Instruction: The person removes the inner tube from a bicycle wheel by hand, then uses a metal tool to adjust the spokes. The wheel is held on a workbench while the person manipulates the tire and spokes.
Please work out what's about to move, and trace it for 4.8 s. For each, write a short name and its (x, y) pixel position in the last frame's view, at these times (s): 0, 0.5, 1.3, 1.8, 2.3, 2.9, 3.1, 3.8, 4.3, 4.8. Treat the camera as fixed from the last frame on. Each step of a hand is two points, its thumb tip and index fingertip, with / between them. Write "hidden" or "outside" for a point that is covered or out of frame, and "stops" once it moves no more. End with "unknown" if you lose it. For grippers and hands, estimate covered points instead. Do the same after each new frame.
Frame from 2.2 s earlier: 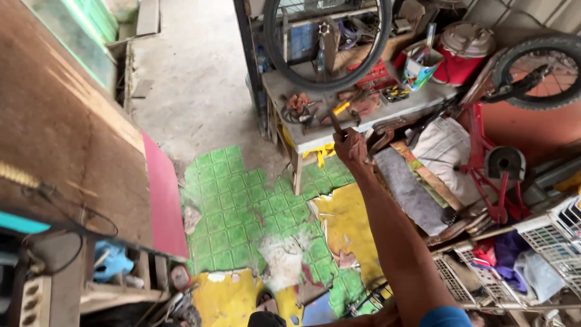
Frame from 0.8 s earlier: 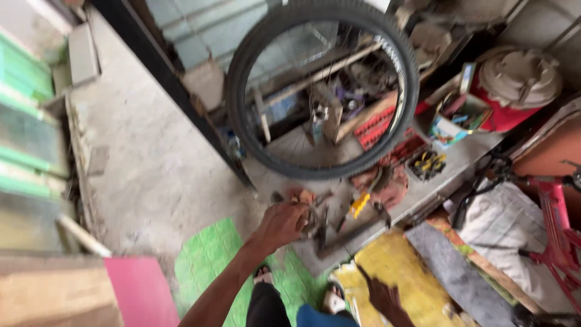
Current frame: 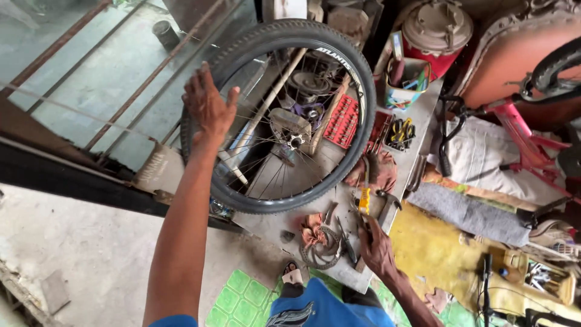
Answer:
bicycle wheel with black tire: (281, 123) (285, 129) (307, 136) (321, 134) (331, 142) (331, 146) (332, 144) (336, 142) (334, 147) (339, 150)
thin metal tool with brown handle: (363, 227) (360, 211) (353, 205) (342, 222) (341, 211) (333, 211) (327, 216) (330, 212) (343, 206) (350, 214)
left hand: (236, 90)/(203, 63) (237, 78)/(219, 62) (286, 101)/(265, 73) (298, 111)/(273, 83) (313, 134)/(289, 105) (313, 137)/(287, 105) (304, 129)/(276, 100) (302, 121)/(278, 90) (317, 131)/(288, 99) (338, 140)/(310, 102)
right hand: (362, 230)/(365, 213) (360, 218)/(360, 204) (351, 211)/(352, 199) (346, 233)/(344, 217) (344, 224)/(341, 206) (338, 224)/(335, 205) (332, 229)/(329, 211) (329, 216)/(320, 200) (344, 212)/(335, 197) (356, 220)/(346, 200)

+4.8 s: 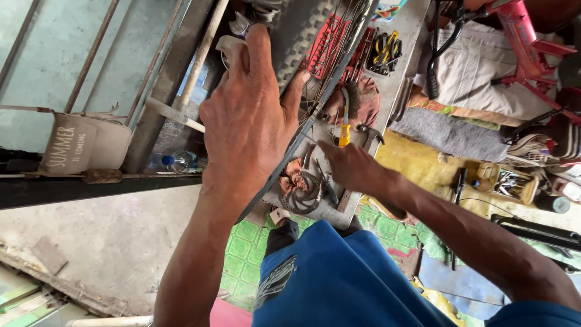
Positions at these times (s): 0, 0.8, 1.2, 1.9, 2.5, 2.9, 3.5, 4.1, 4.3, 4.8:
bicycle wheel with black tire: (307, 95) (304, 92) (293, 88) (281, 87) (267, 82) (268, 79) (273, 81) (277, 87) (271, 80) (263, 77)
thin metal tool with brown handle: (330, 153) (327, 140) (318, 150) (303, 153) (292, 146) (293, 141) (306, 138) (317, 142) (311, 141) (309, 144)
left hand: (305, 79)/(260, 28) (304, 68)/(257, 20) (285, 59)/(239, 13) (248, 35)/outside (218, 20)/outside (219, 13)/outside (247, 18)/outside (276, 28)/outside (248, 22)/outside (220, 21)/outside
right hand: (337, 158)/(325, 138) (330, 154)/(326, 137) (319, 151)/(306, 129) (306, 151)/(298, 132) (290, 151)/(288, 131) (288, 148)/(287, 130) (303, 145)/(297, 125) (315, 150)/(308, 128) (309, 147)/(302, 127) (313, 153)/(306, 131)

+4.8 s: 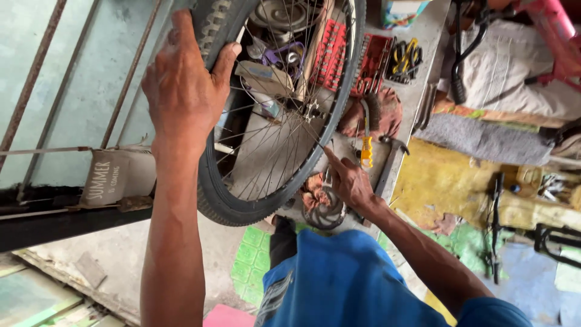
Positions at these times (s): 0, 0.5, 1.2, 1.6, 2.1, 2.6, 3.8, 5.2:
bicycle wheel with black tire: (281, 98) (286, 103) (306, 106) (294, 104) (291, 102) (277, 99) (288, 104) (296, 108)
thin metal tool with brown handle: (330, 157) (329, 148) (340, 161) (329, 166) (327, 147) (313, 165) (326, 155) (347, 150)
left hand: (238, 49)/(184, 8) (251, 53)/(200, 10) (305, 59)/(249, 8) (275, 51)/(227, 8) (258, 51)/(211, 2) (218, 51)/outside (243, 58)/(192, 12) (275, 56)/(234, 30)
right hand: (335, 166)/(326, 144) (331, 158)/(320, 143) (345, 171)/(338, 148) (333, 166)/(327, 146) (329, 159)/(323, 143) (317, 165)/(312, 146) (329, 157)/(316, 137) (341, 160)/(331, 142)

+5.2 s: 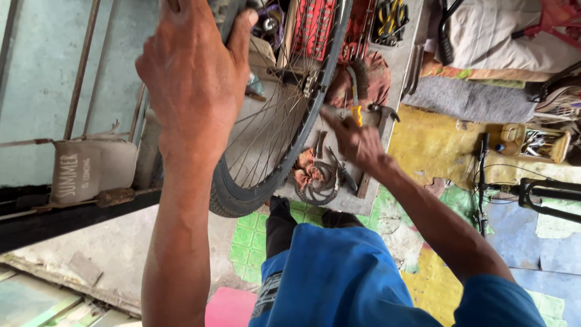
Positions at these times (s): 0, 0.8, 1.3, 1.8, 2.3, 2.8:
bicycle wheel with black tire: (280, 77) (283, 80) (285, 80) (283, 77) (278, 81) (267, 91)
thin metal tool with brown handle: (336, 123) (297, 159) (281, 168) (284, 174) (298, 178) (352, 168)
left hand: (251, 18)/outside (247, 27)/outside (247, 33)/outside (235, 29)/outside (247, 30)/outside (245, 30)/(218, 25)
right hand: (330, 133)/(319, 115) (300, 135)/(296, 122) (288, 141)/(291, 128) (284, 149)/(285, 134) (301, 153)/(298, 141) (350, 142)/(352, 141)

